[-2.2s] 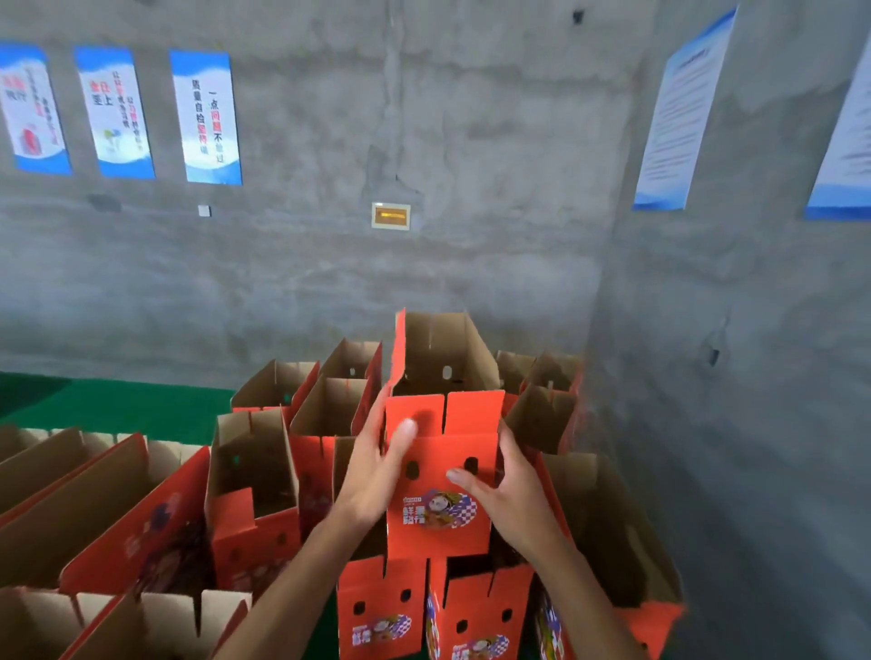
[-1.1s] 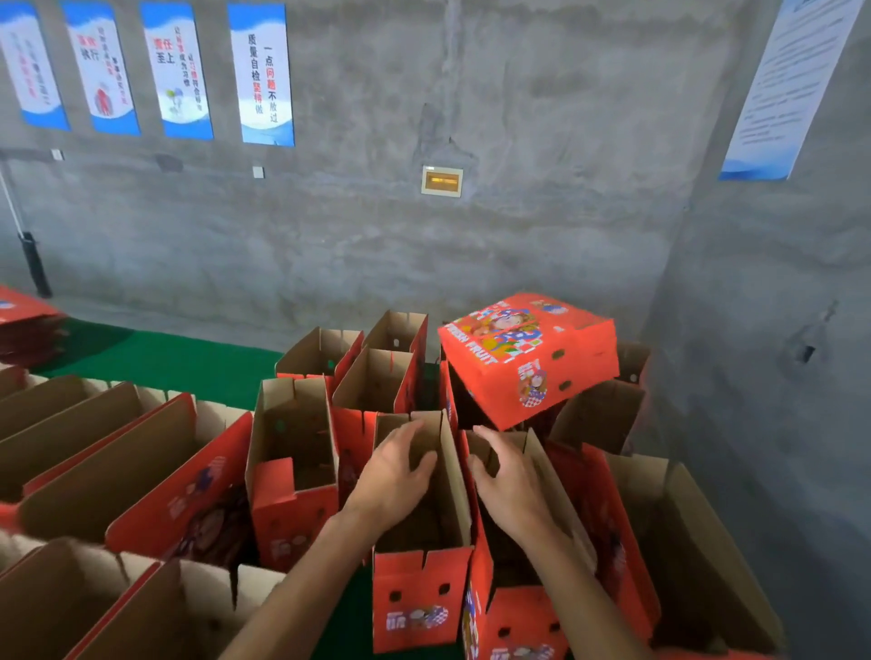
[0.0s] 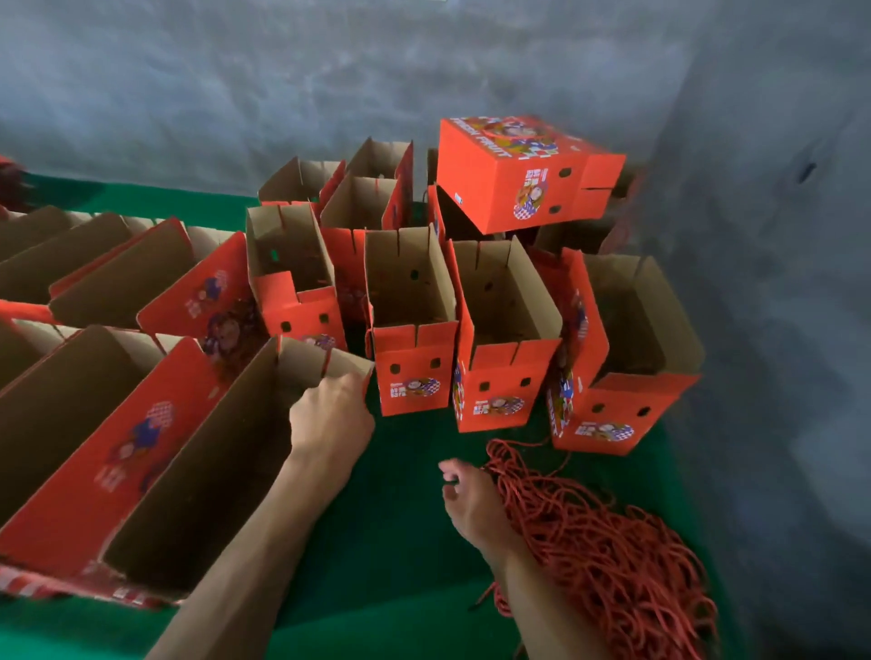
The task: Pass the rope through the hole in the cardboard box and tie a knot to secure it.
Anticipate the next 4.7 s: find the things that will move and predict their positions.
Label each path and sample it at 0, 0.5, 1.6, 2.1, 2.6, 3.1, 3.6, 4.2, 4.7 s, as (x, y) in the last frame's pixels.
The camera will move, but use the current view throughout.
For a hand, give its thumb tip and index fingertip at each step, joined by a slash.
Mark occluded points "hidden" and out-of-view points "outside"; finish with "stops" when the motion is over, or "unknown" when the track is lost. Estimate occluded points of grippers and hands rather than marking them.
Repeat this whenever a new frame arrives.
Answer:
red cardboard fruit box: (238, 474) (292, 508) (330, 508) (335, 507) (344, 511) (329, 486) (327, 484) (330, 484) (337, 487)
short red rope: hidden (484, 575) (450, 498) (461, 505) (479, 483) (460, 521) (446, 510) (418, 535) (421, 539)
left hand: (350, 401)/(353, 398) (413, 430)/(411, 421) (441, 397)/(436, 448) (416, 472)/(410, 481) (449, 412)/(448, 470) (415, 457)/(404, 455) (396, 468)/(389, 488) (377, 449)/(386, 476) (397, 450)/(400, 473)
right hand: (451, 487)/(441, 466) (497, 604)/(491, 591) (436, 494)/(429, 495) (437, 496)/(436, 508) (489, 453)/(475, 475) (482, 540)/(500, 516) (428, 574)/(434, 574) (402, 533)/(407, 537) (403, 543)/(402, 550)

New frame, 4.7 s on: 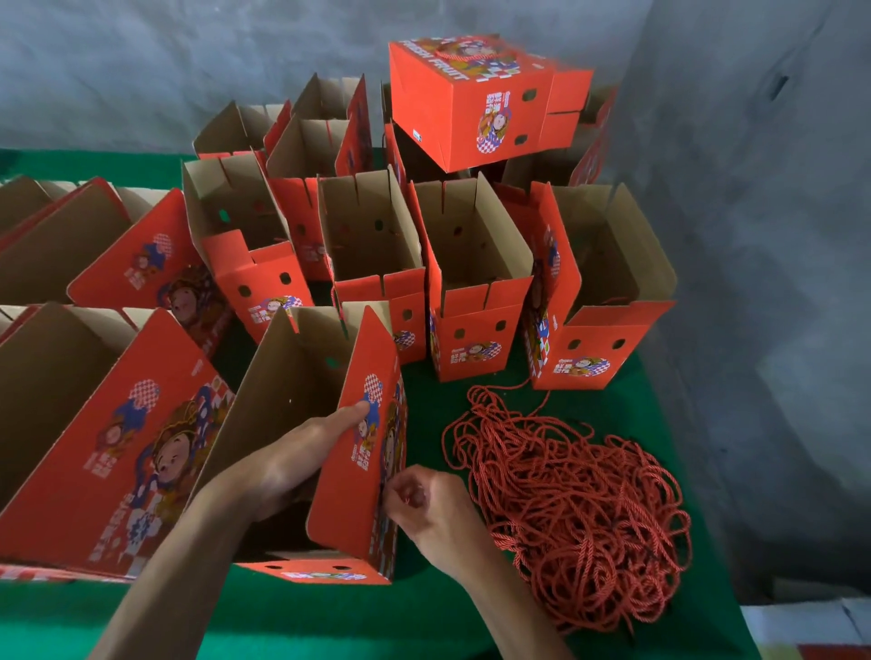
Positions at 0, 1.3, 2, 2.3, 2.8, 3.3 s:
red cardboard fruit box: (310, 446) (323, 443) (335, 452) (376, 419) (285, 467) (283, 465)
short red rope: (403, 487) (410, 438) hidden hidden hidden hidden
short red rope: hidden hidden hidden (492, 483) (460, 474) (427, 505)
left hand: (368, 404)/(376, 427) (384, 485)/(384, 465) (286, 422)/(308, 378) (340, 422)/(323, 391) (397, 433)/(384, 440) (366, 431)/(383, 419)
right hand: (386, 493)/(386, 500) (418, 454)/(415, 452) (428, 492)/(427, 489) (489, 475)/(487, 465) (474, 468)/(464, 463) (453, 513)/(457, 519)

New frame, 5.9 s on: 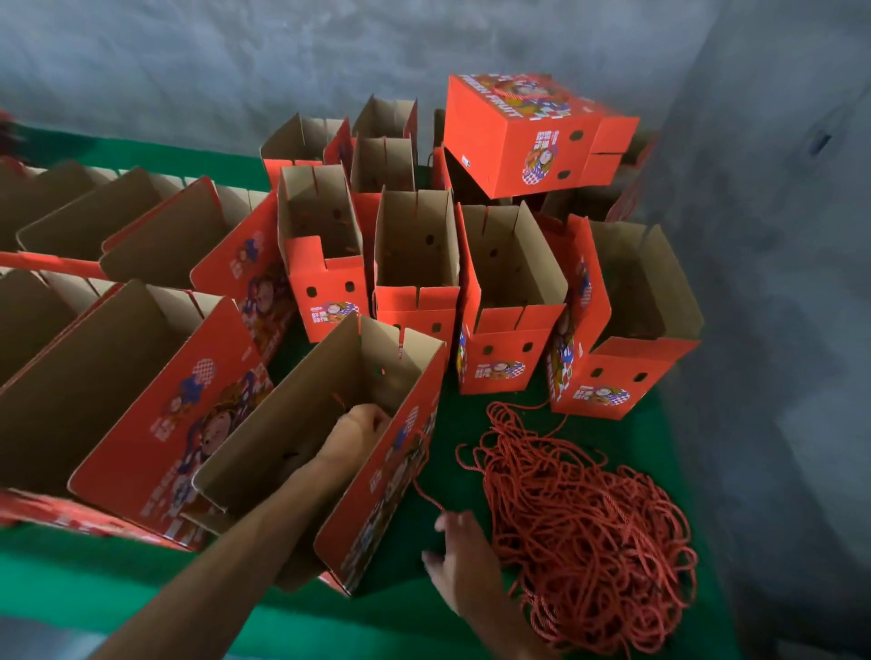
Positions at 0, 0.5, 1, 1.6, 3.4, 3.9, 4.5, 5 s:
red cardboard fruit box: hidden (334, 448) (344, 445) (352, 443) (353, 223) (445, 98) (419, 125) (419, 125)
short red rope: (427, 498) (426, 488) (441, 465) (444, 456) hidden hidden hidden hidden
right hand: (426, 544)/(438, 518) (404, 548)/(406, 547) (411, 499)/(405, 499) (411, 499)/(412, 502) unknown

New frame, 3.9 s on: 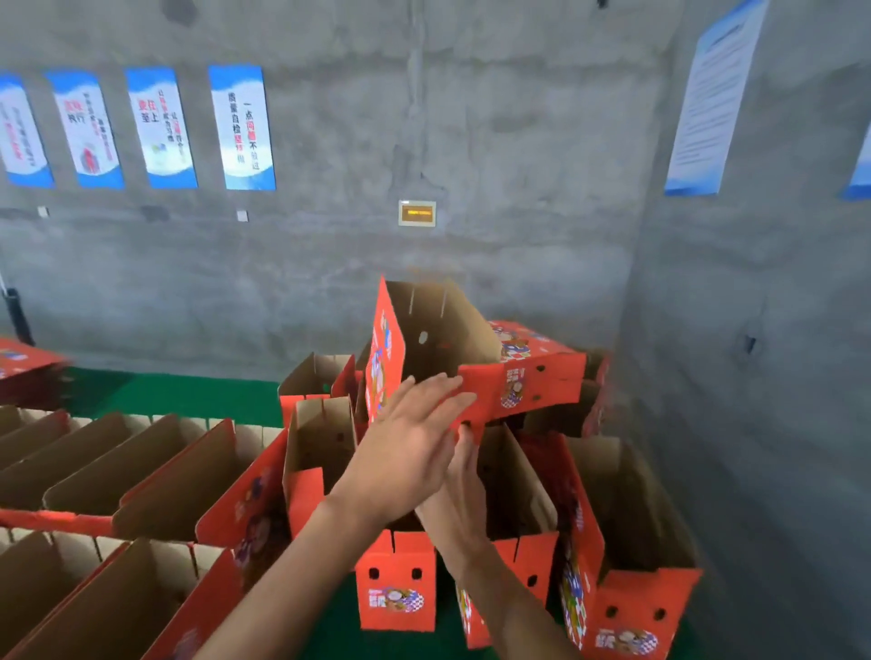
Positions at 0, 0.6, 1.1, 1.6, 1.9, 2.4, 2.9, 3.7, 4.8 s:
red cardboard fruit box: (429, 374) (411, 384) stops
red cardboard fruit box: (129, 606) (129, 606) outside outside outside outside outside outside outside
left hand: (448, 434)/(469, 396) (304, 547)/(302, 500) (245, 616)/(245, 571) outside/(418, 619) outside/(423, 612) outside outside outside outside

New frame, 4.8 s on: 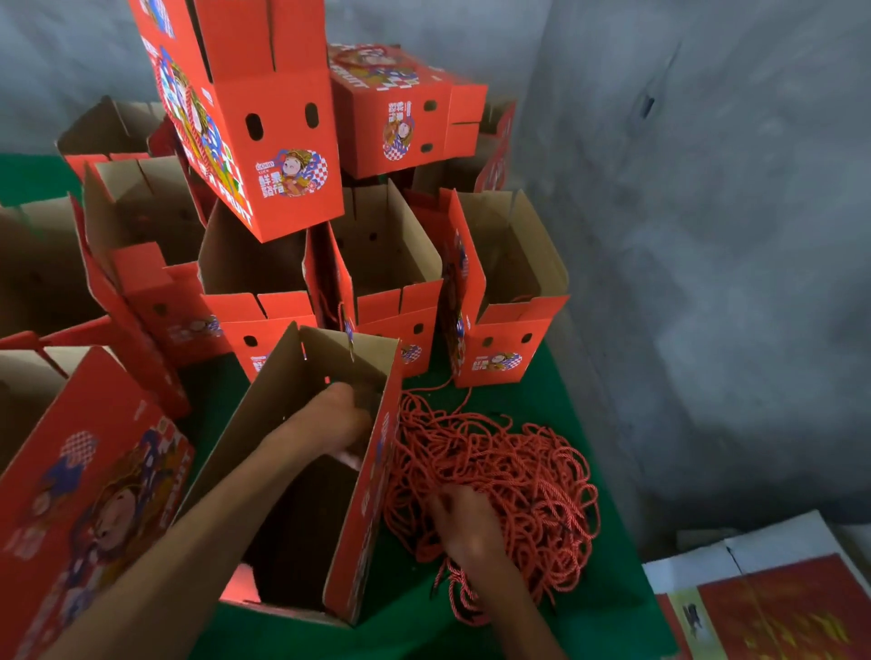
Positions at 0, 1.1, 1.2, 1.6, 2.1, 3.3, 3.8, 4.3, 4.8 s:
red cardboard fruit box: (299, 469) (304, 464) (303, 465) (301, 465) (305, 465) (316, 460) (297, 464) (303, 474) (381, 449)
short red rope: (415, 469) (424, 485) (424, 488) (449, 483) (442, 492) (405, 493) (394, 492) hidden hidden
short red rope: hidden hidden hidden hidden hidden hidden hidden (441, 463) (508, 455)
left hand: (368, 416)/(370, 432) (399, 474)/(407, 460) (388, 471)/(391, 470) (375, 468)/(375, 477) (377, 462)/(377, 486) (387, 434)/(414, 479) (353, 499)/(357, 484) (241, 432)/(289, 395) (345, 421)/(345, 410)
right hand: (435, 496)/(437, 521) (451, 515)/(437, 496) (454, 516)/(448, 507) (480, 517)/(482, 501) (468, 528)/(471, 562) (387, 500)/(381, 546) (423, 489)/(427, 482) (436, 463)/(432, 473) (495, 457)/(495, 458)

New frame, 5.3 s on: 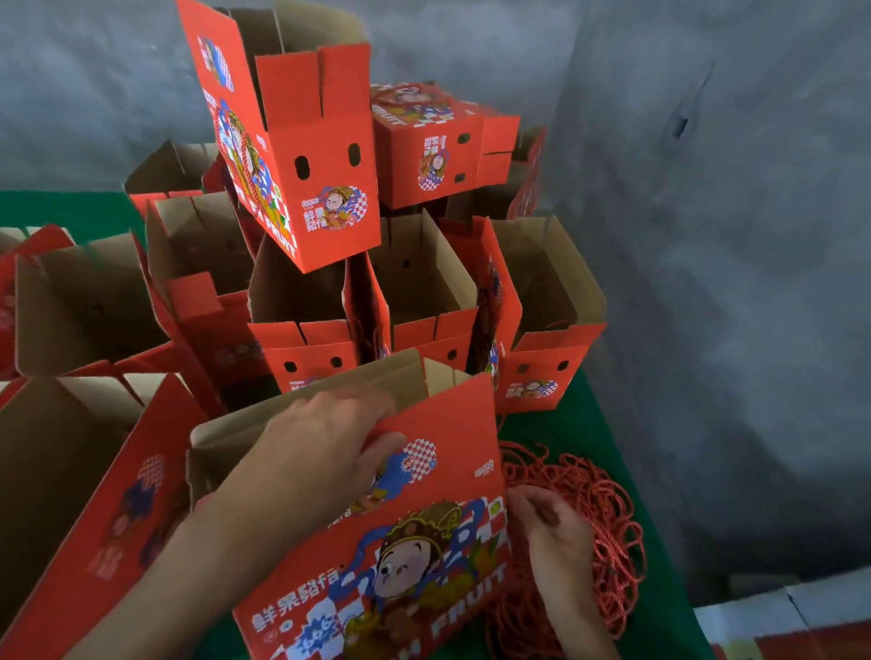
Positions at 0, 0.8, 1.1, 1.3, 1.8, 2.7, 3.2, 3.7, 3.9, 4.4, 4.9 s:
red cardboard fruit box: (361, 517) (304, 520) (303, 523) (305, 518) (307, 517) hidden hidden (297, 532) stops
short red rope: (524, 501) (433, 479) (428, 487) (430, 486) (437, 485) (443, 490) (434, 493) (427, 497) (427, 498) (421, 499) (421, 496)
left hand: (412, 427)/(392, 429) (377, 444)/(352, 462) (397, 466)/(379, 470) (412, 462)/(407, 449) (407, 457)/(418, 460) unknown
right hand: (511, 492)/(510, 496) (419, 480)/(412, 466) (414, 483)/(406, 490) (418, 480)/(406, 489) (431, 492)/(411, 497) (441, 498)/(465, 522) (427, 503)/(420, 515) (418, 505)/(424, 526) (422, 509)/(433, 519) (418, 501)/(408, 518) (416, 495)/(409, 510)

